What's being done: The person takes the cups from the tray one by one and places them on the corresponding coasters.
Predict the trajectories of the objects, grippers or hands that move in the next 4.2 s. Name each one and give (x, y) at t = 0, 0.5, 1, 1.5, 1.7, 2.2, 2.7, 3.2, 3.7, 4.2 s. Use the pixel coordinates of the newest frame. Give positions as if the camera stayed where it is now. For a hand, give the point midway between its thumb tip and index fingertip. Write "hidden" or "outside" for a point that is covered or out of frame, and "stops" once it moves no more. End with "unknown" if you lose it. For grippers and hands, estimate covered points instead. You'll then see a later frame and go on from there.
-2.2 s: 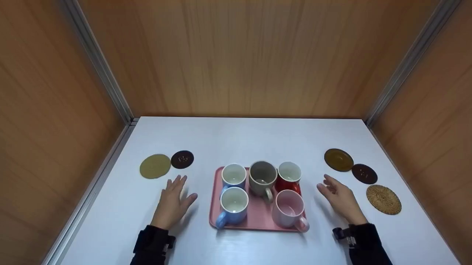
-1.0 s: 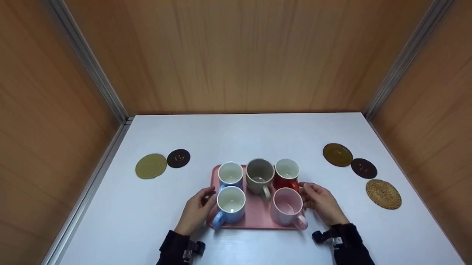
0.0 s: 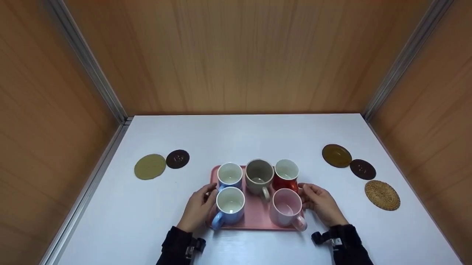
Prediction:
small dark brown coaster: (178, 159) (178, 159) (178, 159) (178, 159) (178, 158) (189, 152) (193, 150) (199, 146) (203, 144) (206, 142)
left hand: (214, 187) (214, 184) (208, 175) (187, 160) (188, 160) (198, 161) (200, 161) (205, 160) (208, 157) (212, 155)

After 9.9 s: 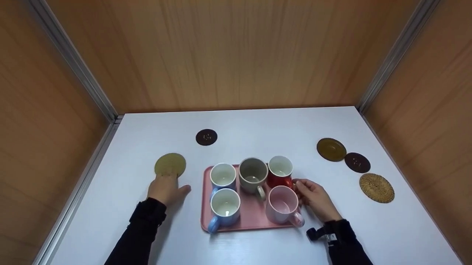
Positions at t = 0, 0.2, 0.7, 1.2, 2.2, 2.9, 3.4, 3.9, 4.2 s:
olive green coaster: (170, 166) (183, 165) (191, 165) (194, 164) (203, 158) (221, 153) (224, 152) stops
left hand: (178, 183) (188, 181) (195, 183) (197, 181) (202, 169) (218, 163) (220, 163) (221, 160) (217, 162)

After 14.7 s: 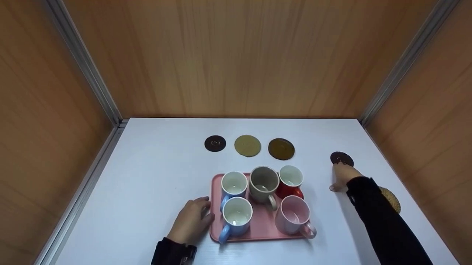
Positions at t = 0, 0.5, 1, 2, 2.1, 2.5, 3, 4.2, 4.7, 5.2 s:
small dark brown coaster: (342, 160) (325, 158) (318, 159) (312, 155) stops
right hand: (330, 178) (324, 179) (318, 179) (310, 175) (311, 175) (312, 172) (317, 177) (350, 223) (349, 227) (350, 222)

